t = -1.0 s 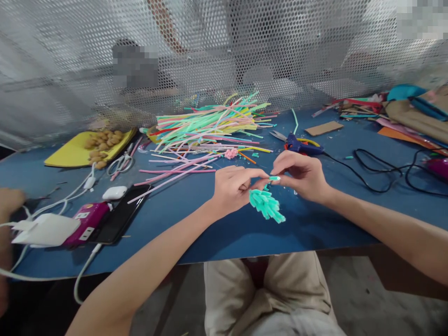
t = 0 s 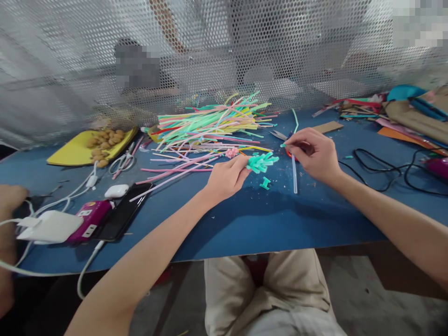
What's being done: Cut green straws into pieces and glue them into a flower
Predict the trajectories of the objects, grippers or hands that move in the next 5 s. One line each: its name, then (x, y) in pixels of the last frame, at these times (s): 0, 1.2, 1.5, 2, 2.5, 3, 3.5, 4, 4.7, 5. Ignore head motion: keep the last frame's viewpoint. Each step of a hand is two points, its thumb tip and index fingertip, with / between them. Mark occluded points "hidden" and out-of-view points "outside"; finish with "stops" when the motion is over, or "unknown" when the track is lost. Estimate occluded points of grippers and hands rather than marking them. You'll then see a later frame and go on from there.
green straw flower on a wire stem: (262, 163) (260, 164) (263, 165) (269, 168) (270, 171) (271, 173) (269, 169) (268, 168) (268, 166) (264, 159)
short green straw piece: (283, 146) (280, 152) (281, 151) (287, 157) (286, 168) (283, 169) (279, 167) (278, 166) (278, 163) hidden
left hand: (249, 168)/(252, 161) (247, 166)/(248, 162) (250, 166)/(249, 165) (252, 171)/(255, 167) (248, 174)/(258, 172) (247, 172)/(258, 170) (248, 171)/(255, 168) (249, 171)/(254, 167) (249, 169)/(253, 166) (244, 162)/(249, 158)
right hand: (288, 147)/(285, 147) (287, 156)/(297, 134) (286, 156)/(294, 135) (291, 160)/(305, 139) (290, 172)/(307, 153) (287, 174)/(303, 157) (284, 171)/(302, 149) (282, 170)/(297, 146) (285, 165)/(283, 160) (286, 155)/(280, 155)

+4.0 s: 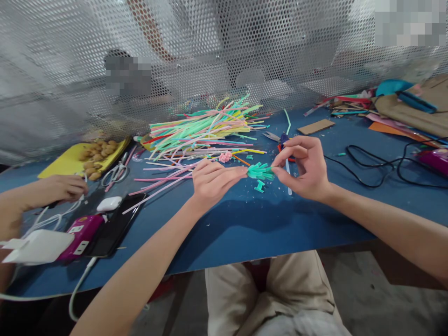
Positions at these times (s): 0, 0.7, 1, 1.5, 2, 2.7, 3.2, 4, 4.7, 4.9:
green straw flower on a wire stem: (260, 172) (260, 170) (256, 163) (285, 219) (287, 242) (279, 221) (261, 183) (244, 143) (251, 155) (253, 159)
left hand: (241, 176)/(246, 172) (241, 174)/(244, 170) (236, 167)/(240, 163) (265, 194)/(265, 190) (270, 200)/(276, 201) (261, 190)/(259, 187) (239, 171)/(242, 171) (237, 159)/(234, 158) (238, 165)/(240, 163) (238, 167)/(241, 166)
right hand: (273, 173)/(286, 149) (276, 168)/(274, 163) (277, 157)/(272, 158) (260, 178)/(257, 180) (258, 190)/(245, 196) (259, 181)/(250, 187) (279, 146)/(269, 158) (279, 167)/(264, 176) (264, 187)/(257, 182) (264, 175)/(262, 170)

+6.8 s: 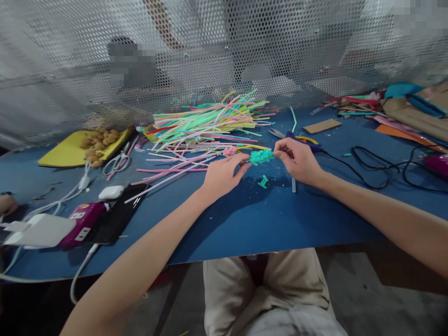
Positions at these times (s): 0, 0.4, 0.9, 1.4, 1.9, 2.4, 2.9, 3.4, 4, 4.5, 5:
green straw flower on a wire stem: (262, 157) (262, 157) (261, 157) (261, 157) (262, 159) (262, 159) (262, 160) (262, 158) (257, 161) (254, 172) (254, 178)
left hand: (249, 165)/(248, 159) (248, 164)/(250, 162) (249, 164)/(251, 160) (248, 165)/(251, 158) (248, 164)/(251, 160) (249, 165)/(251, 160) (249, 166)/(250, 161) (247, 163)/(247, 163) (253, 169)/(250, 157) (256, 177)/(253, 167) (261, 178)/(253, 174)
right hand: (275, 153)/(276, 155) (278, 151)/(278, 152) (271, 161)/(272, 157) (272, 161)/(271, 159) (276, 159)/(274, 154) (275, 158)/(276, 158) (275, 157)/(276, 157) (277, 156)/(276, 156) (271, 161)/(273, 163) (265, 171)/(268, 173) (259, 179)/(262, 179)

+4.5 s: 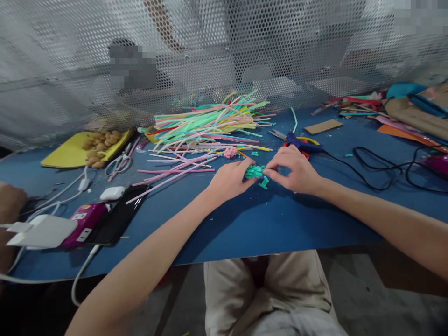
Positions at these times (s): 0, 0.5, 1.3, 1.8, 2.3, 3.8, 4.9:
green straw flower on a wire stem: (254, 173) (254, 179) (256, 185) (256, 181) (257, 176) (258, 163) (258, 166)
left hand: (257, 178)/(254, 168) (262, 179)/(253, 175) (259, 184)/(255, 183) (260, 184)/(256, 183) (269, 186)/(263, 157) (250, 171)/(251, 159) (254, 175)/(253, 156)
right hand: (265, 172)/(269, 175) (260, 180)/(263, 180) (261, 185)/(260, 183) (262, 185)/(261, 186) (265, 173)/(266, 174) (270, 158)/(273, 163) (269, 160)/(272, 165)

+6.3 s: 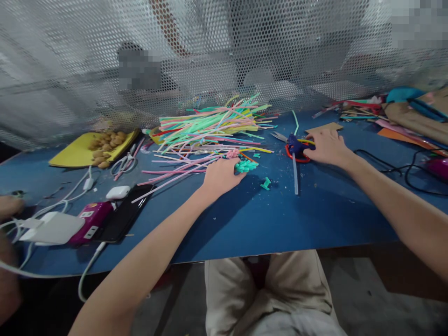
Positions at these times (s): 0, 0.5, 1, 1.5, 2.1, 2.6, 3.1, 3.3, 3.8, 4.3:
green straw flower on a wire stem: (246, 166) (259, 183) (261, 184) (244, 168) (248, 177) (248, 177) (249, 177) (250, 176) (252, 179) (259, 187)
blue hot glue gun: (298, 147) (299, 145) (301, 136) (304, 147) (303, 155) (303, 155) (302, 155) (302, 156) (307, 134) (303, 144)
short green straw piece: hidden hidden hidden (257, 161) (258, 162) (258, 163) (259, 162) (260, 163) (262, 167) (267, 176)
left hand: (247, 171)/(238, 171) (264, 189)/(253, 187) (258, 190)/(257, 187) (246, 168)/(249, 165) (244, 169)/(249, 165) (245, 169)/(249, 164) (244, 169)/(249, 165) (243, 170)/(250, 166) (244, 173)/(251, 170) (254, 178)/(258, 177)
right hand: (304, 150)/(305, 140) (304, 151)/(303, 142) (294, 144)/(300, 141) (301, 156)/(295, 167) (316, 152)/(297, 176) (313, 152)/(302, 175) (310, 154)/(302, 175) (309, 156)/(301, 175) (297, 140)/(305, 144) (294, 151)/(290, 150)

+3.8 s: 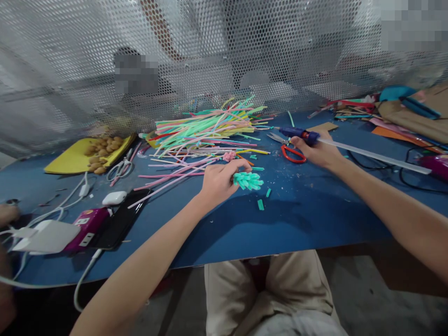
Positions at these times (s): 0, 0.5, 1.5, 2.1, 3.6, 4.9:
green straw flower on a wire stem: (248, 181) (255, 189) (261, 184) (262, 173) stops
blue hot glue gun: (301, 135) (298, 145) stops
short green straw piece: (258, 169) (263, 178) (278, 161) (280, 158) (269, 167) hidden
left hand: (240, 176)/(247, 172) (250, 180)/(254, 179) (254, 184)/(256, 176) (252, 181)/(257, 169) (249, 177)/(251, 168) (251, 177)/(249, 169)
right hand: (292, 141)/(300, 145) (290, 151)/(285, 151) (277, 158)/(274, 156) (287, 155)/(283, 159) (274, 169)/(273, 169) (277, 166)/(275, 162)

